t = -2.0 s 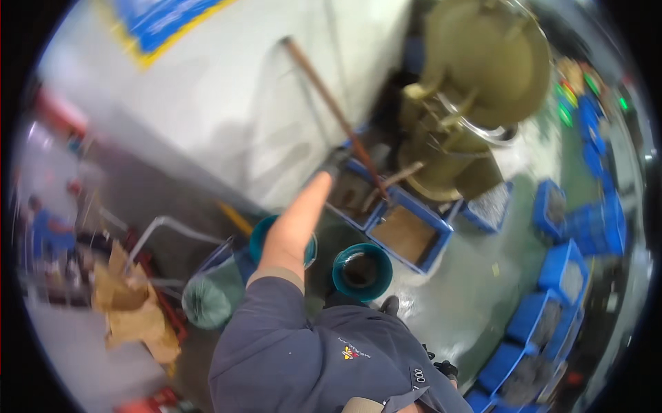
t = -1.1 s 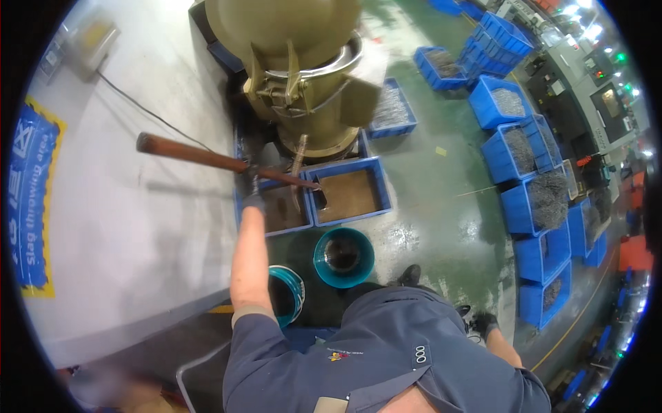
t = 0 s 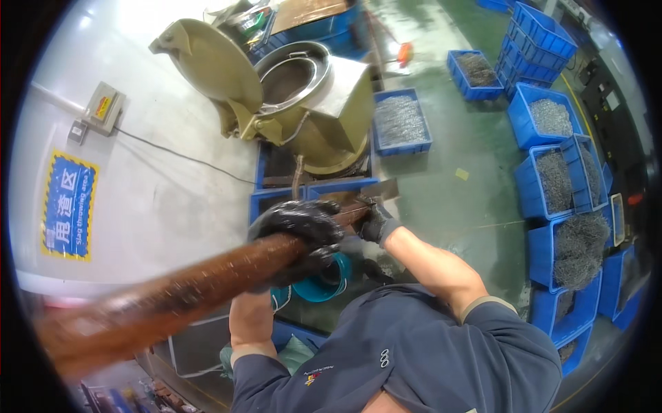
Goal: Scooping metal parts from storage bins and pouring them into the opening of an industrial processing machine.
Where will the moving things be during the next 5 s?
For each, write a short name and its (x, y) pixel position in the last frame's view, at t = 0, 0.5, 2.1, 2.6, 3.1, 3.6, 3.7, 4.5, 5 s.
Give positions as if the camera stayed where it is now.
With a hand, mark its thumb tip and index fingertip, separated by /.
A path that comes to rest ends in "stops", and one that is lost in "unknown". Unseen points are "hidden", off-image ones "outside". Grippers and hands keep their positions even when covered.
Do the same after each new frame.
wooden-handled shovel: (321, 227) (353, 181) (434, 215) (442, 175) (423, 173) (414, 155) (414, 156) (417, 163) (422, 172)
left hand: (325, 247)/(329, 240) (344, 171)/(339, 164) (457, 243)/(447, 238) (463, 193)/(458, 189) (437, 250)/(420, 247) (438, 212)/(428, 218) (439, 211)/(431, 218) (440, 233)/(436, 240) (443, 259)/(438, 264)
right hand: (360, 195)/(349, 200) (370, 160)/(365, 167) (406, 182)/(409, 187) (416, 161)/(417, 165) (420, 164)/(420, 180) (406, 154)/(408, 156) (407, 152)/(409, 153) (409, 156)/(410, 158) (412, 162)/(413, 165)

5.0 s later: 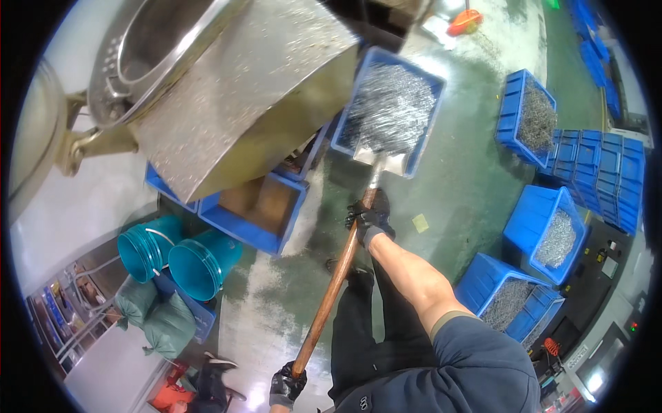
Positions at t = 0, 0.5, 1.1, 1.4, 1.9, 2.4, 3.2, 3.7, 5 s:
wooden-handled shovel: (349, 250) (343, 288) (313, 367) (254, 377) (110, 317) (134, 281) (290, 340) (273, 266) (323, 239)
clump of silver metal shavings: (393, 119) (419, 126) (598, 115) hidden hidden hidden hidden hidden hidden
left hand: (304, 370)/(299, 366) (286, 405)/(281, 397) outside outside outside outside outside/(223, 409) outside (242, 340)/(238, 325)
right hand: (355, 201)/(353, 206) (358, 218)/(361, 218) (366, 215)/(365, 229) (257, 185)/(260, 209) (84, 166)/(92, 177) (128, 139)/(130, 155) (315, 246)/(311, 246) (339, 180)/(304, 182) (346, 191)/(333, 201)

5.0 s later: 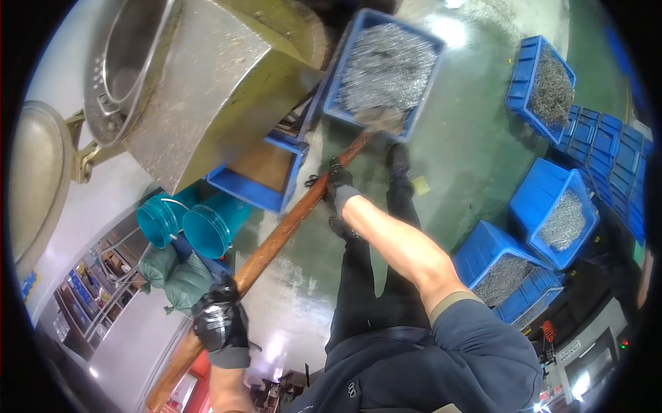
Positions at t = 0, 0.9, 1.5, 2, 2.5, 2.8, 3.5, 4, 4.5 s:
wooden-handled shovel: (306, 204) (350, 200) (352, 192) (359, 215) (355, 225) (348, 235) (304, 321) (280, 344) (215, 333)
clump of silver metal shavings: hidden hidden hidden (395, 89) (395, 94) (393, 100) (389, 238) (402, 381) hidden
left hand: (229, 296)/(227, 283) (282, 315)/(280, 308) (304, 298)/(300, 294) (325, 319)/(318, 319) (316, 328)/(312, 327) (309, 336)/(305, 334) (264, 390)/(260, 387) (246, 401)/(241, 397) (231, 402)/(225, 397)
right hand: (336, 154)/(326, 164) (362, 160)/(359, 163) (360, 150)/(361, 153) (367, 166)/(365, 166) (358, 179)/(359, 182) (352, 188)/(349, 187) (318, 239)/(318, 237) (304, 232)/(303, 242) (210, 201)/(212, 203)

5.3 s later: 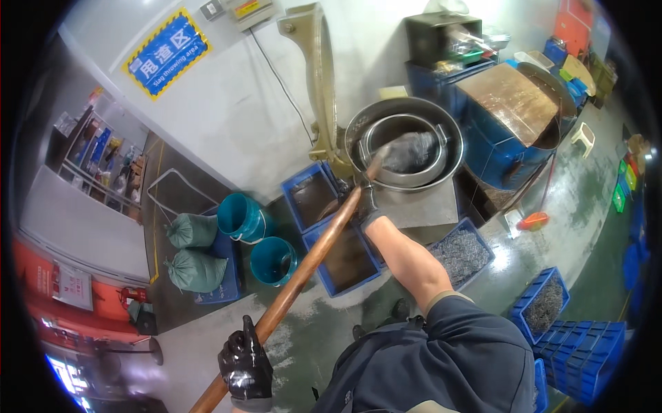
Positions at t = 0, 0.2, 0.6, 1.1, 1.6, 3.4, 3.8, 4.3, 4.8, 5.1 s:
wooden-handled shovel: (331, 235) (342, 243) (352, 266) (366, 311) (438, 239) (407, 298) (384, 325) (381, 332) (406, 317) (415, 315)
left hand: (256, 348)/(245, 320) (271, 353)/(262, 331) (291, 373)/(285, 366) (259, 333)/(261, 329) (442, 210)/(443, 207) (390, 321)/(389, 315) (333, 368)/(333, 353) (328, 370)/(327, 359) (317, 376)/(317, 370) (354, 359)/(351, 357)
right hand: (361, 171)/(351, 174) (359, 186)/(356, 196) (363, 231)/(356, 232) (397, 289)/(392, 290) (435, 262)/(443, 247) (404, 293)/(411, 281) (383, 311)/(386, 307) (392, 314)/(395, 316) (418, 318)/(416, 322) (431, 294)/(430, 296)

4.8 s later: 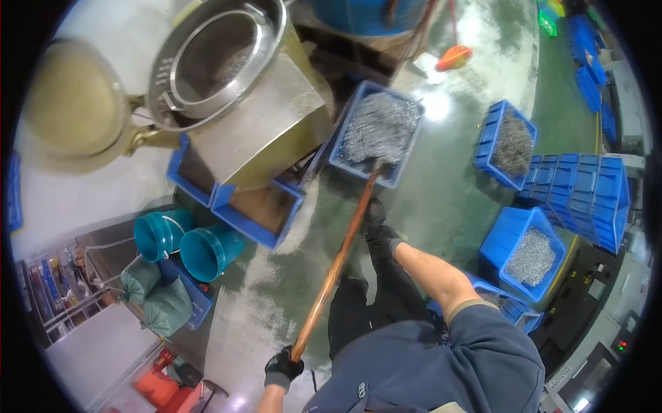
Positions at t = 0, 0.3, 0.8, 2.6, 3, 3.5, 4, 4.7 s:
wooden-handled shovel: (349, 240) (362, 225) (349, 241) (303, 294) (288, 297) (245, 280) (155, 249) (208, 247)
clump of silver metal shavings: hidden hidden (378, 148) (376, 163) (383, 132) (262, 27) (115, 48) hidden
left hand: (298, 360)/(295, 351) (322, 319)/(319, 315) (317, 329)/(316, 327) (250, 395)/(246, 386) (235, 401)/(229, 389) (231, 406)/(223, 394) (226, 410)/(201, 402) (265, 384)/(257, 377)
right hand: (367, 227)/(368, 232) (370, 188)/(370, 191) (358, 203)/(360, 202) (322, 219)/(324, 222) (324, 194)/(325, 203) (267, 158)/(272, 169) (150, 138)/(149, 147) (180, 201)/(180, 204)

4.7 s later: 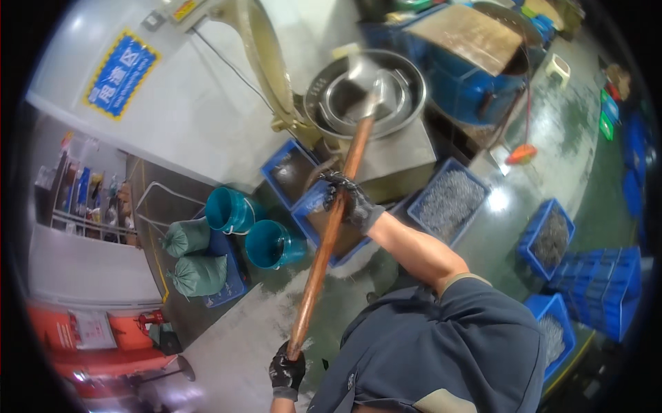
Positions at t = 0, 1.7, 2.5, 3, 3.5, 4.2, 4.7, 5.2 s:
wooden-handled shovel: (335, 215) (479, 151) (391, 243) (377, 217) (363, 266) (403, 281) (412, 266) (409, 274)
left hand: (299, 351)/(294, 344) (506, 129)/(504, 132) (402, 244)/(400, 232) (364, 228)/(364, 218) (325, 305)/(311, 285) (359, 350)/(352, 344) (376, 329)/(370, 327) (369, 340)/(364, 340)
right hand: (334, 176)/(330, 178) (472, 178)/(472, 182) (410, 227)/(402, 228) (392, 204)/(379, 201) (372, 242)/(367, 243) (400, 271)/(399, 273) (421, 241)/(419, 242) (420, 252)/(415, 254)

